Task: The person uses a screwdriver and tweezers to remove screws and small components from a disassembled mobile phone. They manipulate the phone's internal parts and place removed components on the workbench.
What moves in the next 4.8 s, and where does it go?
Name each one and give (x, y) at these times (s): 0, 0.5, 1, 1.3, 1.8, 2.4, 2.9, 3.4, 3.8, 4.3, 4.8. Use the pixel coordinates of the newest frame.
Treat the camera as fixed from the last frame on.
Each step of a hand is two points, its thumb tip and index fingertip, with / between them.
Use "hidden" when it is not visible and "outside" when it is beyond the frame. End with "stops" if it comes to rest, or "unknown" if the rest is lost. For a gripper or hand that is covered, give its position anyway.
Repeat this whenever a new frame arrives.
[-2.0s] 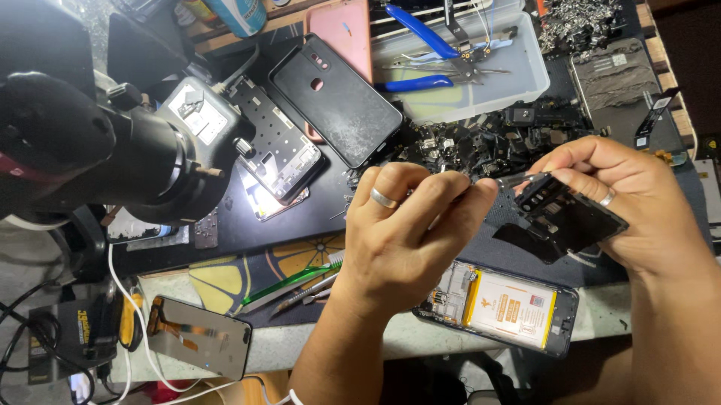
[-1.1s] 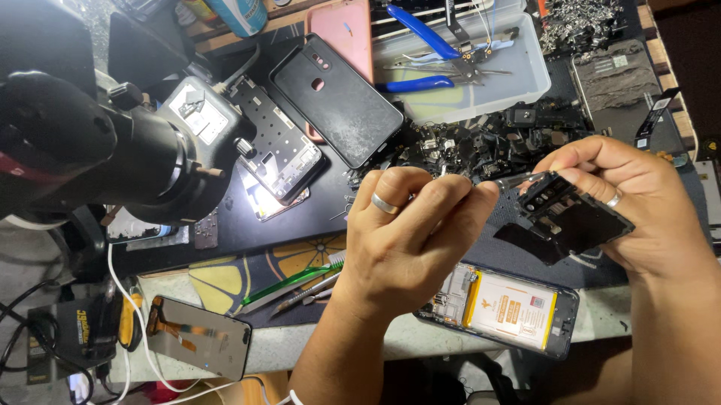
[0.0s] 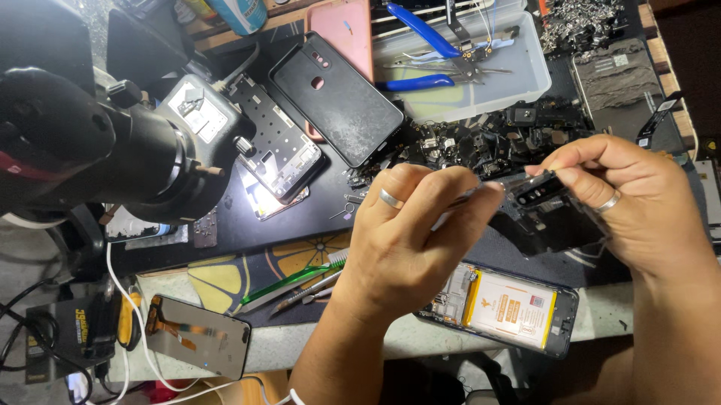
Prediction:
black phone motherboard cover: (552, 214) (545, 210) (542, 205) (547, 206) (541, 205) (543, 202) (544, 203) stops
silver precision screwdriver with red cap: (473, 191) (487, 189) (494, 184) (486, 187) (480, 186) (477, 172) (480, 188) stops
left hand: (480, 216)/(496, 187) (479, 212)/(469, 188) (477, 223)/(475, 187) (470, 202)/(475, 184) (468, 205)/(463, 184) (468, 193)/(460, 176) (456, 205)/(466, 186) (456, 204)/(469, 184) (465, 204)/(470, 186) (464, 204)/(468, 184) (471, 203)/(461, 181)

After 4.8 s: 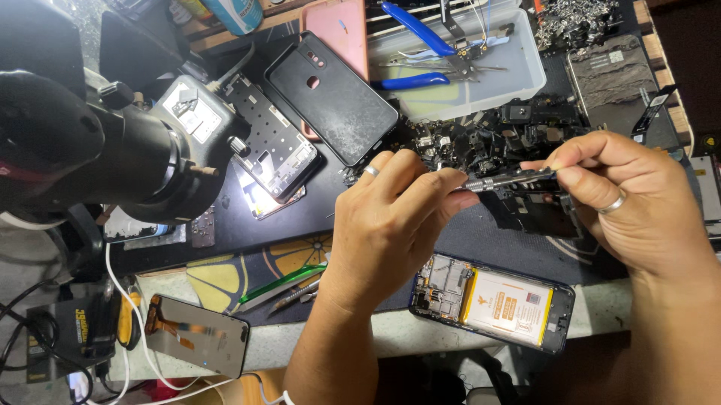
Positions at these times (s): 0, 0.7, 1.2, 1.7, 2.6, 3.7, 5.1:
black phone motherboard cover: (536, 205) (528, 208) (538, 204) (535, 206) (533, 205) (524, 201) (517, 209)
right hand: (560, 168)/(555, 165) (551, 178)/(550, 179) (578, 164)/(568, 168) (573, 168)/(565, 173) (564, 164)/(556, 162) (549, 177)/(547, 169) (547, 193)/(555, 182)

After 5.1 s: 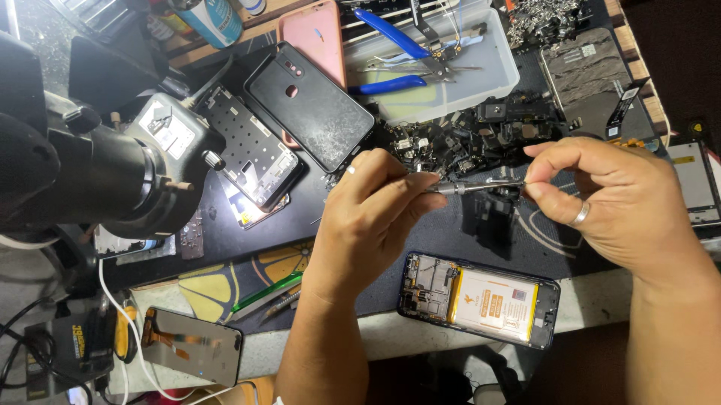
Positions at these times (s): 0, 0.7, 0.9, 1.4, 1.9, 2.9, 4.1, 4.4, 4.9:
silver precision screwdriver with red cap: (445, 188) (445, 199) (441, 202) (437, 201) (436, 201) (435, 202) (447, 201) (448, 200) (454, 276)
left hand: (445, 200)/(432, 175) (445, 207)/(429, 193) (440, 232)/(421, 190) (439, 225)/(421, 184) (438, 220)/(418, 185) (438, 227)/(415, 188) (445, 204)/(416, 196) (441, 198)/(399, 210) (517, 239)/(444, 236)
right hand: (527, 191)/(535, 179) (532, 209)/(535, 197) (531, 209)/(535, 197) (528, 209)/(530, 197) (527, 208)/(530, 198) (527, 214)/(529, 201) (527, 212)/(528, 197) (528, 208)/(533, 193) (520, 188)/(526, 180)

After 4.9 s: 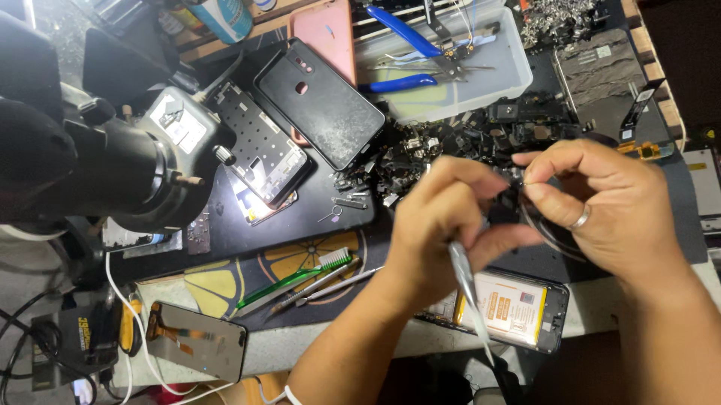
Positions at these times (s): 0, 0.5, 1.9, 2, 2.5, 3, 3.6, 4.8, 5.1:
black phone motherboard cover: (510, 200) (498, 204) (529, 215) (527, 219) (526, 222) (527, 228) (507, 234) (471, 269) (435, 304)
silver precision screwdriver with red cap: (464, 276) (418, 230) (394, 189) (392, 188) (391, 193) (391, 204) (406, 192) (259, 266) (261, 278)
left hand: (528, 241)/(456, 236) (487, 200)/(442, 214) (478, 196)/(437, 201) (479, 195)/(437, 200) (484, 202)/(438, 203) (486, 205)/(438, 209) (484, 194)/(432, 201) (246, 277)/(228, 264) (417, 342)/(385, 310)
right hand: (530, 189)/(536, 182) (519, 194)/(524, 179) (500, 208)/(517, 185) (500, 210)/(515, 193) (503, 212)/(520, 191) (498, 218)/(522, 212) (503, 204)/(513, 193) (456, 231)/(450, 223) (416, 253)/(414, 244)

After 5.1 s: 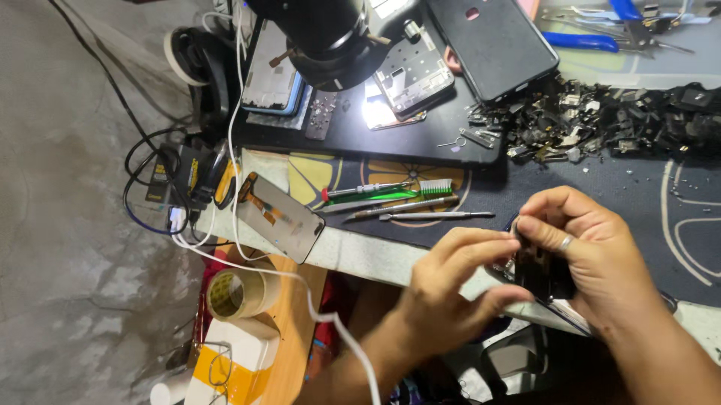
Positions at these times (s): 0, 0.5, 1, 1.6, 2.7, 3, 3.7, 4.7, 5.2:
black phone motherboard cover: (541, 268) (530, 238) (646, 197) (581, 217) (507, 242) (666, 191) outside outside outside
curved metal tweezers: (360, 205) (360, 205) (360, 205) (375, 202) (364, 190) (466, 217) (617, 157) (619, 175) (632, 142)
left hand: (519, 288)/(505, 245) (519, 245)/(507, 218) (338, 225)/(344, 210) (333, 216)/(340, 201) (322, 190)/(302, 164) (472, 170)/(479, 155) (640, 169)/(657, 142) (650, 183)/(617, 164) (617, 150)/(645, 136)
right hand: (527, 221)/(528, 212) (534, 275)/(514, 190) (688, 157)/(608, 157) (612, 181)/(545, 182) (530, 212)/(480, 212) outside/(636, 145) outside outside outside/(718, 148)

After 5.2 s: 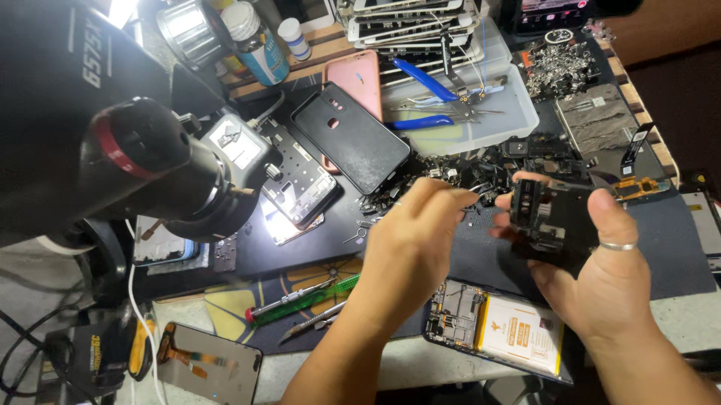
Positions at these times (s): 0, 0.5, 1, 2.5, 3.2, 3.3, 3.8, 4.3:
black phone motherboard cover: (554, 219) (554, 225) (555, 228) (568, 225) (593, 224) (595, 228) (603, 223) (588, 216)
curved metal tweezers: (464, 204) (471, 201) (477, 199) (493, 222) (489, 197) (485, 197) (505, 216) (487, 189)
left hand: (456, 214)/(468, 201) (469, 226)/(477, 198) (474, 228)/(483, 197) (484, 228)/(490, 210) (478, 209)/(472, 197) (476, 217)/(466, 203) (498, 234)/(486, 226) (458, 223)/(475, 197)
right hand: (607, 187)/(526, 181) (599, 195)/(524, 191) (605, 194)/(526, 195) (574, 212)/(540, 189) (607, 207)/(564, 185) (609, 214)/(565, 192) (620, 211)/(569, 190) (585, 205)/(560, 185)

